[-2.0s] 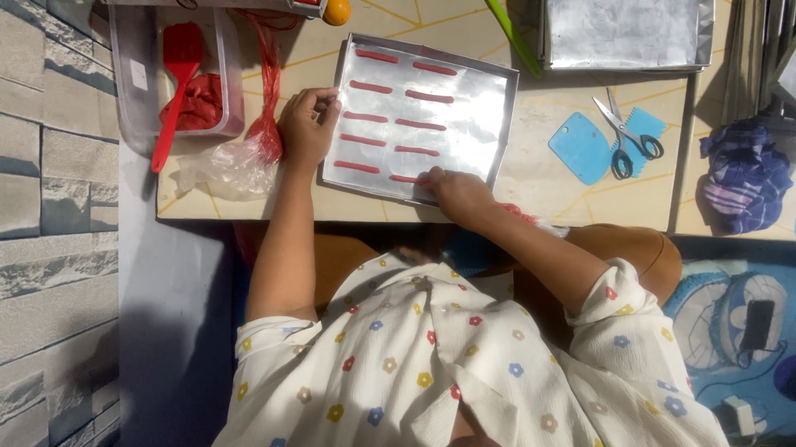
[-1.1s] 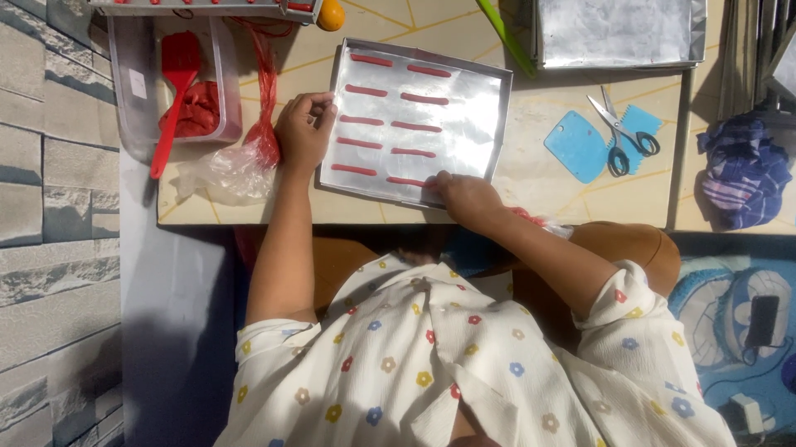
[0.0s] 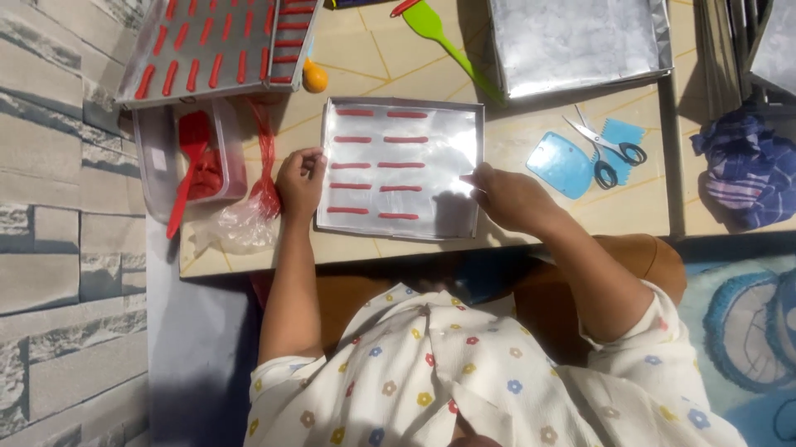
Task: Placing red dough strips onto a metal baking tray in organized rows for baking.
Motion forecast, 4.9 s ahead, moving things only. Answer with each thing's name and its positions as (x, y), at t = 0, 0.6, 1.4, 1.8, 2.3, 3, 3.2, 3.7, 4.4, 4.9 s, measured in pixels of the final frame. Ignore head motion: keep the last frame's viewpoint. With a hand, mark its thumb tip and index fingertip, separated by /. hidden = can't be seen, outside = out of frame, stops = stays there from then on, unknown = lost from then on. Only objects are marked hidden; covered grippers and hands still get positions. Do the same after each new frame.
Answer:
plastic piping bag of red dough: (480, 184) (484, 164) (483, 164) (480, 165) (477, 161) stops
right hand: (475, 191)/(478, 190) (479, 164)/(484, 167) (480, 161)/(482, 165) (477, 164)/(481, 168) stops

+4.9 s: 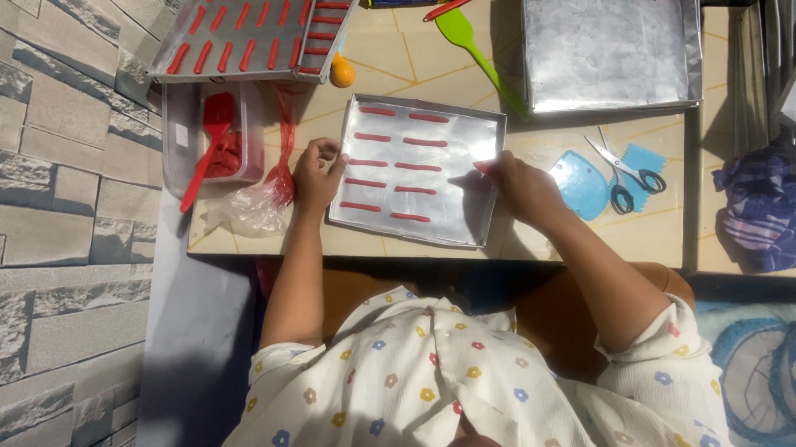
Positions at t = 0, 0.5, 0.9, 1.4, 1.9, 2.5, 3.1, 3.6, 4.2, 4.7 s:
metal baking tray with red dough strips: (417, 170) (416, 170) (405, 168) (420, 172) (421, 173) (418, 171) (422, 141) (445, 151) (479, 163) (476, 165)
plastic piping bag of red dough: (491, 170) (493, 168) (499, 160) (508, 156) (508, 157) (515, 156) (535, 189) (515, 194) (474, 219) (438, 211)
left hand: (347, 156)/(335, 148) (342, 159)/(336, 144) (327, 181)/(307, 151) (366, 233)/(345, 207) (384, 140)/(378, 128) (358, 133)/(358, 124) (365, 184)/(318, 157) (383, 197)/(342, 171) (382, 193)/(379, 174) (451, 258)/(440, 216)
right hand: (491, 174)/(499, 175) (496, 172)/(500, 171) (504, 170)/(505, 167) (514, 164)/(513, 161) (513, 165)/(512, 162) (517, 164)/(517, 163) (526, 166)/(522, 165) (507, 190)/(498, 192) (465, 215)/(457, 224) (426, 192)/(418, 197)

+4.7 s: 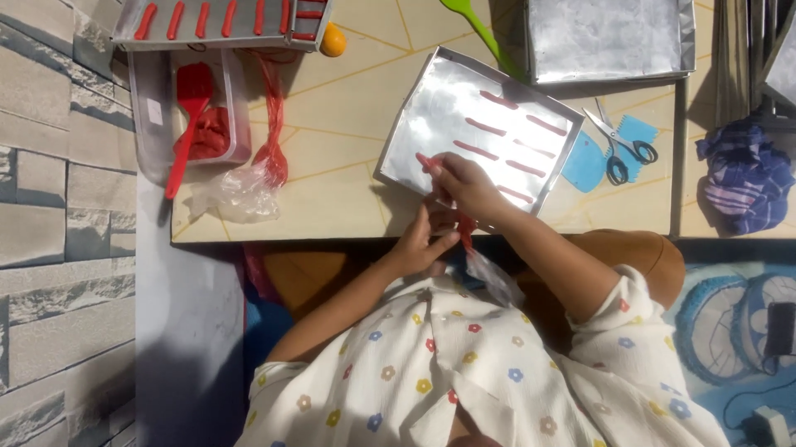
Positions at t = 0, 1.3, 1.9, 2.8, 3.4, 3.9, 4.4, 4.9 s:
plastic piping bag of red dough: (448, 189) (408, 198) (407, 198) (418, 204) (420, 206) (422, 205) (450, 175) (451, 168)
left hand: (460, 237)/(446, 194) (396, 210)/(385, 160) (397, 210)/(386, 159) (408, 210)/(386, 157) (409, 214)/(384, 157) (411, 212)/(386, 157) (431, 219)/(424, 187) (450, 190)/(466, 179)
right hand: (436, 169)/(426, 175) (405, 172)/(416, 172) (401, 175)/(414, 174) (419, 185)/(427, 185) (428, 192)/(433, 189) (433, 199)/(435, 196) (446, 192)/(448, 146) (451, 176)/(438, 169)

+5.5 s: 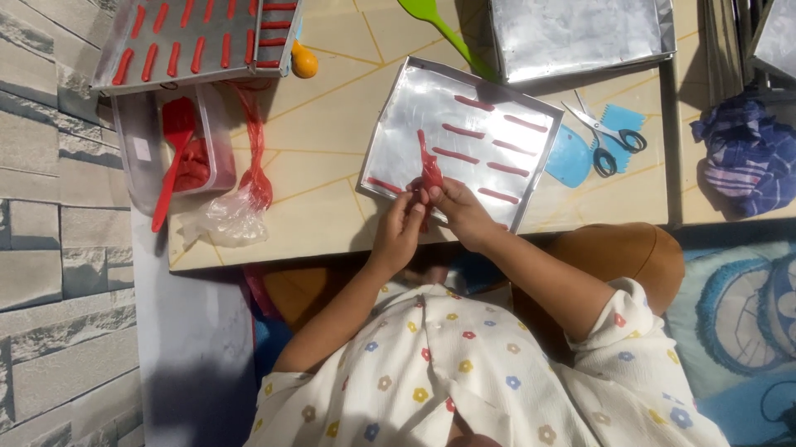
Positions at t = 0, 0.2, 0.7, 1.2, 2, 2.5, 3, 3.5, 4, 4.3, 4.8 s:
plastic piping bag of red dough: (430, 179) (426, 185) (403, 195) (395, 198) (396, 199) (400, 197) (397, 202) (406, 192) (402, 200) (423, 197) (449, 187)
left hand: (420, 202)/(425, 202) (421, 203)/(408, 185) (421, 202)/(431, 202) (403, 199)/(410, 216) (411, 202)/(418, 219) (410, 204)/(418, 186) (407, 206)/(414, 207) (402, 198)/(415, 173) (407, 195)/(416, 197) (420, 213)/(424, 194) (349, 182)/(353, 167)
right hand: (423, 182)/(411, 197) (425, 192)/(421, 210) (415, 212)/(410, 227) (404, 236)/(406, 239) (403, 235)/(406, 239) (404, 228)/(404, 236) (402, 231)/(400, 239) (404, 215)/(408, 232) (398, 218)/(402, 228) (421, 201)/(408, 207) (448, 165)/(434, 175)

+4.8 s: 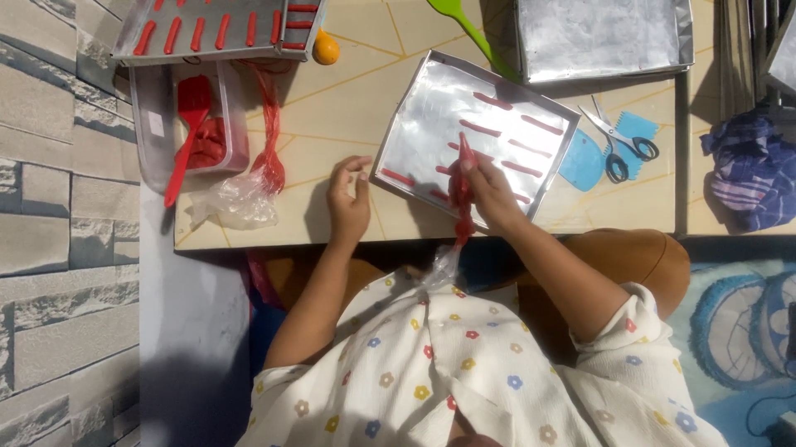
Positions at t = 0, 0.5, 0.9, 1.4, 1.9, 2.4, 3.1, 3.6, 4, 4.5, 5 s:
plastic piping bag of red dough: (464, 184) (451, 190) (448, 208) (447, 210) (447, 211) (453, 214) (460, 219) (466, 222) (469, 226) (458, 198) (442, 217)
left hand: (363, 173)/(369, 158) (379, 164)/(376, 150) (381, 168)/(380, 151) (381, 169)/(380, 150) (379, 169)/(385, 146) stops
right hand: (465, 162)/(450, 171) (427, 169)/(432, 167) (411, 164)/(418, 163) (405, 160)/(414, 159) (406, 163)/(416, 162) (418, 172)/(427, 167) (430, 173)/(436, 171) (437, 177)/(440, 172) (437, 188)/(445, 174) (455, 190)/(438, 174) (446, 224)/(421, 198)

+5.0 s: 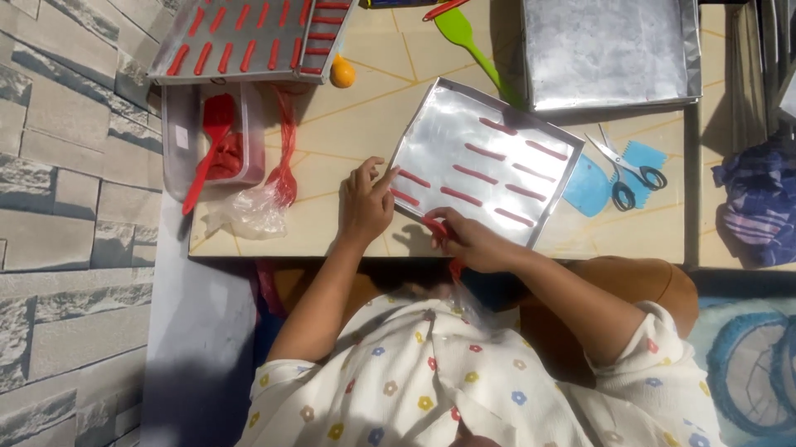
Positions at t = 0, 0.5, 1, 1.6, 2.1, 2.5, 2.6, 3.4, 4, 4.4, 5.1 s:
plastic piping bag of red dough: (445, 238) (445, 241) (448, 212) (446, 189) (442, 191) (442, 195) (440, 192) (425, 185) (424, 168) (423, 176) (419, 176)
left hand: (385, 189)/(399, 170) (385, 190)/(398, 169) (406, 198)/(420, 184) (453, 198)/(457, 211) (443, 193)/(443, 186) (454, 191)/(462, 192) (446, 193)/(457, 201) (424, 182)/(435, 194) (435, 191)/(444, 170) (428, 186)/(440, 183) (420, 178)/(431, 181)
right hand: (449, 245)/(426, 219) (444, 248)/(426, 226) (439, 208)/(439, 208) (449, 191)/(443, 186) (445, 189)/(441, 197) (441, 197)/(432, 210) (437, 197)/(424, 209) (429, 211)/(420, 213) (439, 198)/(431, 212) (429, 204)/(417, 208) (427, 211)/(422, 221)

